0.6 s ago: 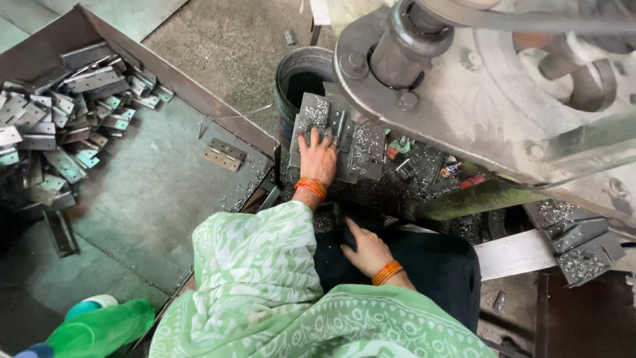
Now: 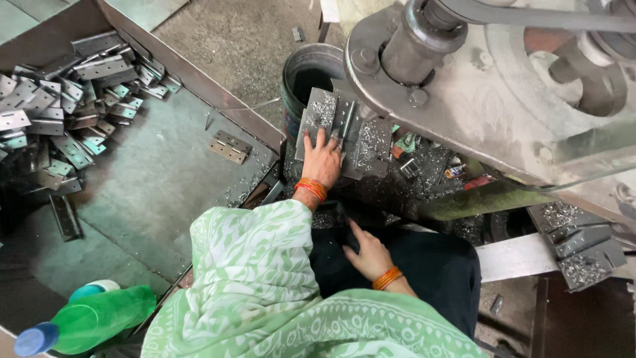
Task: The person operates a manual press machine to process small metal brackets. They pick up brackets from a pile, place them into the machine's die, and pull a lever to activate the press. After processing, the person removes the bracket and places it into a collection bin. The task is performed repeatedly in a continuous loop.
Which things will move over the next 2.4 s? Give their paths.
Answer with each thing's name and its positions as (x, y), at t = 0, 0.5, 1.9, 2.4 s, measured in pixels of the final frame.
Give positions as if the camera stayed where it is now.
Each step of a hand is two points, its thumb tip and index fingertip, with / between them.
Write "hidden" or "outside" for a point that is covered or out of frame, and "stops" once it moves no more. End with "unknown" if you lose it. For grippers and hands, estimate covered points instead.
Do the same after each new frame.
brownish metal hinge with holes: (231, 147) (231, 147) (229, 172) (226, 177)
bent metal press lever: (339, 212) (331, 208) (336, 195) (337, 195)
left hand: (339, 156)/(336, 148) (308, 123)/(302, 104) (229, 169)/(213, 163) (220, 166)/(206, 166)
right hand: (346, 251)/(351, 219) (339, 258)/(345, 225) (339, 234)/(345, 208) (340, 235)/(346, 209)

